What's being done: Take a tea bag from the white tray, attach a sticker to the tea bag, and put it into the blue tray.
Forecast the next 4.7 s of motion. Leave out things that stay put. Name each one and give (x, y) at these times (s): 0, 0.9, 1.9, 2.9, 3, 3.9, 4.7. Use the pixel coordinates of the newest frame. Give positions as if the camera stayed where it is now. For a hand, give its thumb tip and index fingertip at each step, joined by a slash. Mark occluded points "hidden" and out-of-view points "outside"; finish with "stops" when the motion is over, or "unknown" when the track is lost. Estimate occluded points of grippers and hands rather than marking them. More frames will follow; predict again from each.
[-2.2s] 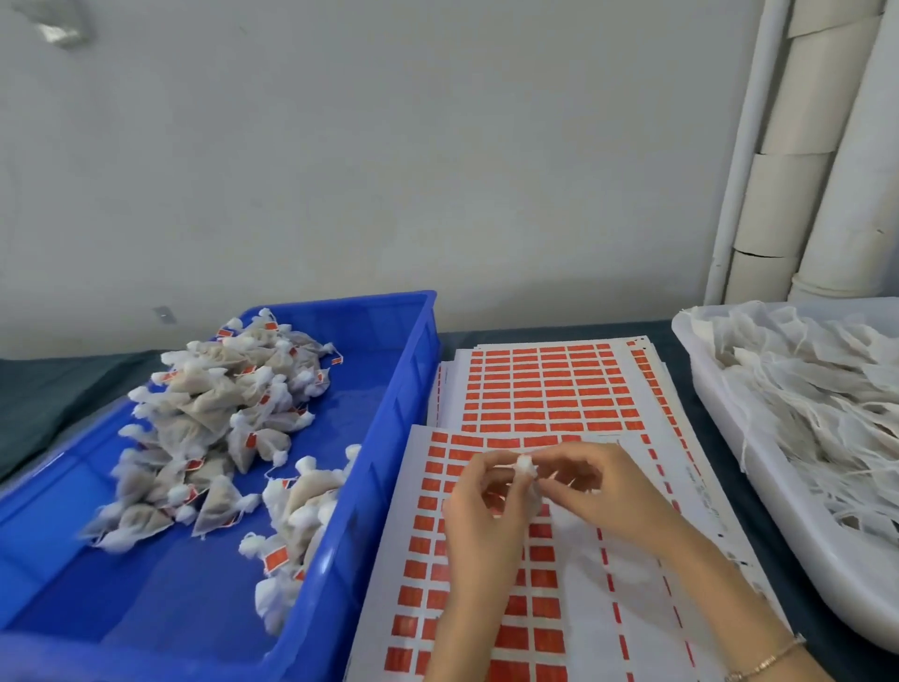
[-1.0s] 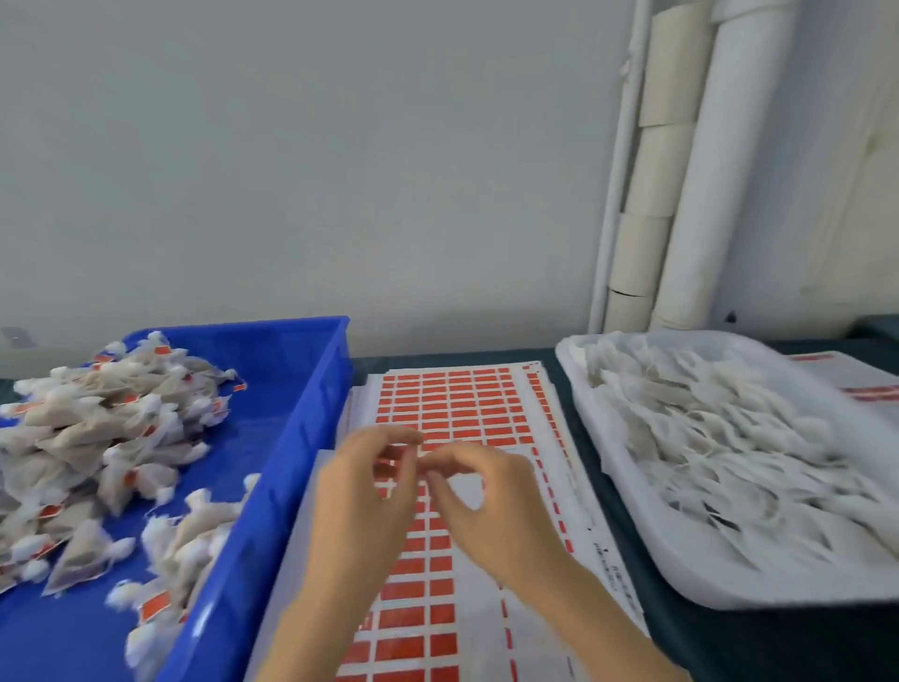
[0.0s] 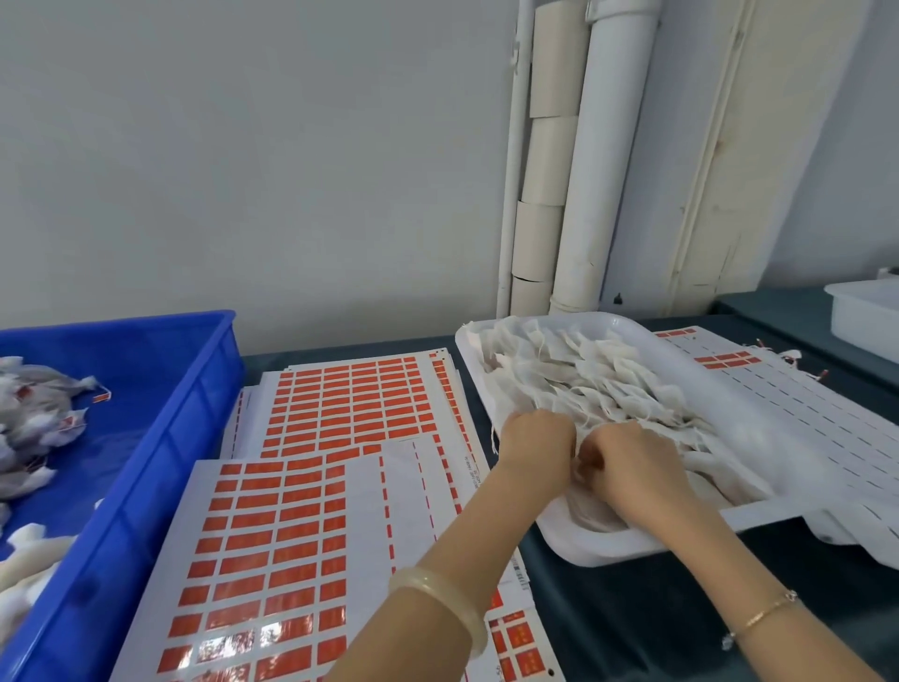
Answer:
white drawstring tea bag: (577, 464) (368, 514) (352, 498) (346, 503) (343, 504) (346, 513) (357, 504)
left hand: (559, 445)/(562, 446) (364, 475)/(373, 493) (344, 471)/(340, 464) (364, 476)/(359, 464) (356, 472)/(351, 465) (359, 476)/(368, 492) (379, 479)/(380, 488)
right hand: (583, 454)/(588, 472) (386, 474)/(382, 471) (390, 446)/(385, 449) (372, 467)/(373, 460) (375, 465)/(376, 457) (380, 478)/(381, 469) (418, 446)/(415, 448)

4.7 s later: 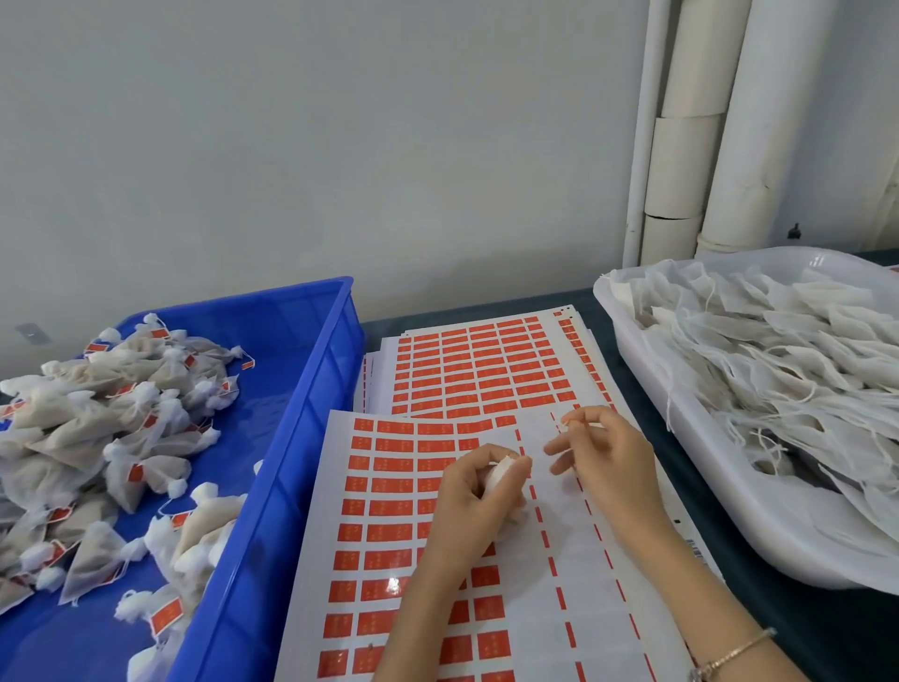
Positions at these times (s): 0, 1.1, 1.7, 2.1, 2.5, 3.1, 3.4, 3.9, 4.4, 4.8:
white drawstring tea bag: (501, 482) (451, 429) (495, 438) (496, 446) (505, 450) (489, 459) (495, 460) (504, 462) (508, 472) (512, 479)
left hand: (526, 457)/(528, 466) (465, 431)/(465, 411) (503, 461)/(507, 436) (484, 441)/(502, 450) (496, 441)/(511, 436) (474, 436)/(494, 444) (483, 439)/(505, 451) (487, 439)/(507, 438) (507, 435)/(519, 437) (515, 458)/(525, 462)
right hand: (566, 419)/(562, 421) (518, 462)/(514, 462) (496, 462)/(487, 465) (506, 445)/(515, 429) (507, 446)/(512, 436) (506, 460)/(501, 454) (513, 466)/(507, 447) (512, 467)/(512, 448) (512, 470)/(512, 452) (538, 450)/(535, 429)

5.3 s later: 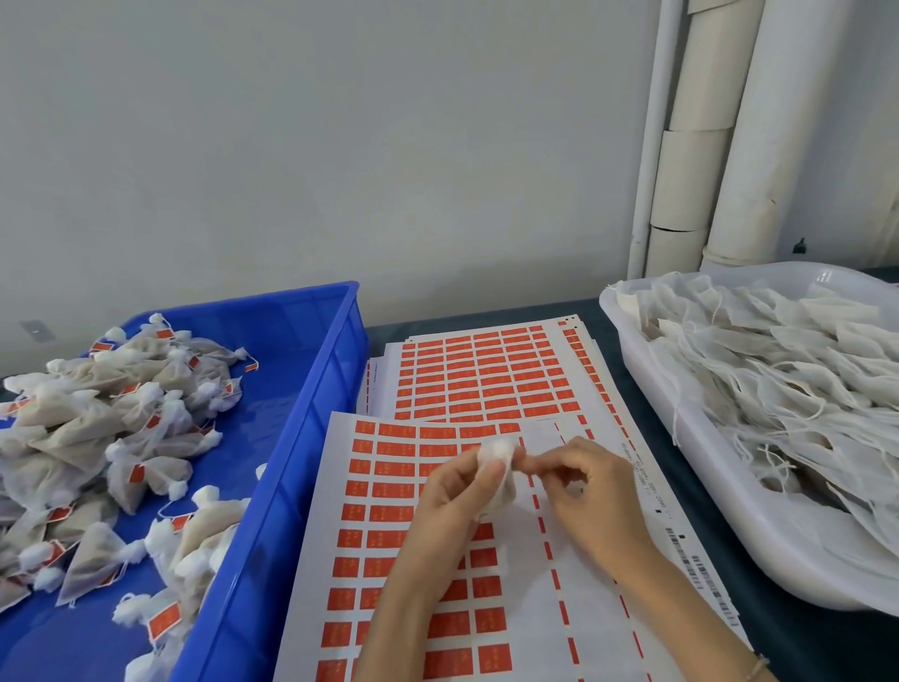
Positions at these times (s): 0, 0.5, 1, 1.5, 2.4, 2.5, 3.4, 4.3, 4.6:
white drawstring tea bag: (496, 470) (506, 467) (497, 464) (498, 474) (495, 474) (495, 474) (490, 491) (500, 498) (500, 497)
left hand: (510, 459)/(532, 457) (504, 481)/(517, 478) (490, 449)/(518, 457) (492, 453)/(500, 450) (486, 447)/(504, 470) (485, 446)/(503, 469) (491, 490)/(516, 483) (503, 500)/(509, 486) (531, 459)/(518, 465)
right hand: (531, 471)/(520, 465) (499, 486)/(513, 475) (512, 457)/(504, 462) (512, 458)/(507, 451) (508, 481)/(506, 469) (506, 473)/(503, 470) (499, 492)/(497, 463) (500, 493)/(506, 475) (500, 493)/(507, 472)

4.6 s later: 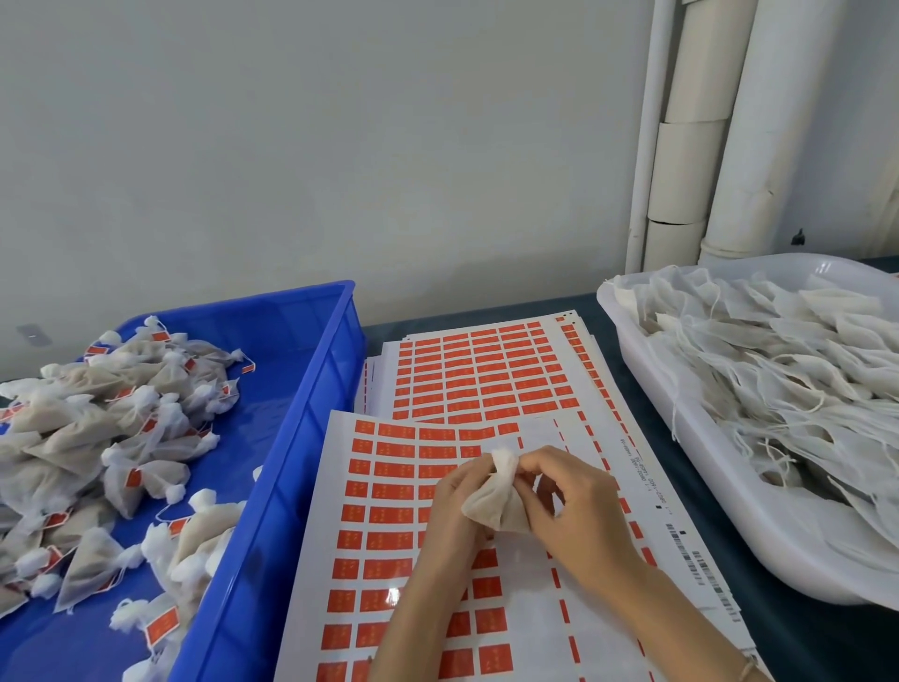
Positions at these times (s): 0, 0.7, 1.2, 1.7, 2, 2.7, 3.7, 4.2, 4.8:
white drawstring tea bag: (499, 496) (482, 484) (476, 487) (451, 479) (448, 478) (458, 424) (477, 439) (478, 440) (472, 430)
left hand: (529, 457)/(516, 463) (507, 464)/(505, 466) (507, 463)/(508, 463) (471, 446)/(472, 453) (458, 442)/(464, 453) (475, 403)/(492, 395) (515, 433)/(512, 419) (509, 436)/(509, 426) (502, 431)/(506, 418)
right hand: (498, 492)/(506, 471) (515, 469)/(522, 471) (535, 457)/(543, 458) (536, 459)/(544, 462) (521, 423)/(530, 404) (511, 458)/(531, 410) (517, 455)/(508, 428) (517, 455)/(506, 437) (515, 420)/(535, 389)

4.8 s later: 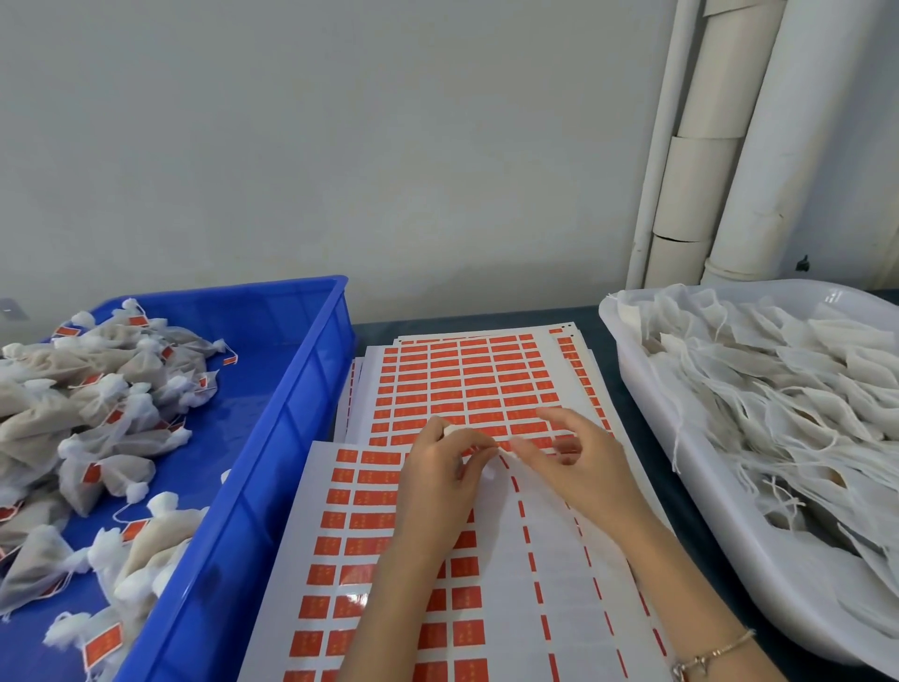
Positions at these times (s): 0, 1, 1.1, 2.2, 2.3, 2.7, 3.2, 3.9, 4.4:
white drawstring tea bag: (459, 444) (460, 439) (462, 439) (455, 437) (456, 438) (448, 453) (421, 450) (452, 450) (468, 463)
small red sticker: hidden (498, 438) (500, 438) (499, 438) (499, 438) (494, 435) (471, 430) (504, 440) (530, 427)
left hand: (491, 447)/(496, 434) (511, 451)/(501, 421) (511, 451)/(502, 420) (507, 445)/(500, 433) (506, 445)/(500, 435) (492, 436)/(487, 431) (455, 418)/(452, 423) (501, 433)/(497, 434) (479, 421)/(508, 426)
right hand: (506, 438)/(529, 404) (532, 442)/(532, 419) (533, 444)/(531, 421) (534, 442)/(532, 421) (534, 442)/(532, 421) (534, 443)/(535, 421) (544, 433)/(556, 414) (504, 439)/(505, 419) (522, 421)/(533, 422)

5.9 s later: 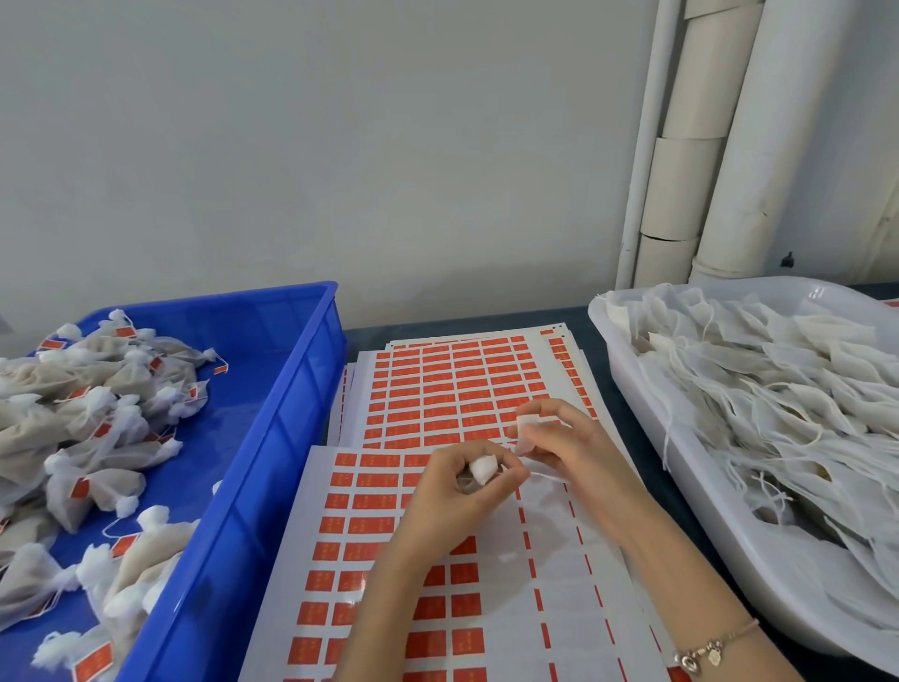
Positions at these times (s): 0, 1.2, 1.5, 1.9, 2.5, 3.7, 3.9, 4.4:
white drawstring tea bag: (480, 471) (453, 458) (458, 459) (461, 461) (452, 458) (462, 461) (465, 464) (467, 468)
small red sticker: (527, 432) (498, 439) (502, 436) (509, 439) (497, 450) (500, 450) (501, 452) (501, 458)
left hand: (526, 466)/(527, 466) (495, 447)/(497, 450) (497, 448)/(502, 451) (500, 446)/(503, 454) (490, 442)/(490, 459) (500, 447)/(502, 451) (503, 455)/(503, 455) (499, 464)/(502, 465)
right hand: (516, 422)/(516, 407) (493, 446)/(488, 423) (498, 445)/(499, 428) (503, 440)/(504, 422) (496, 445)/(498, 434) (495, 449)/(498, 441) stops

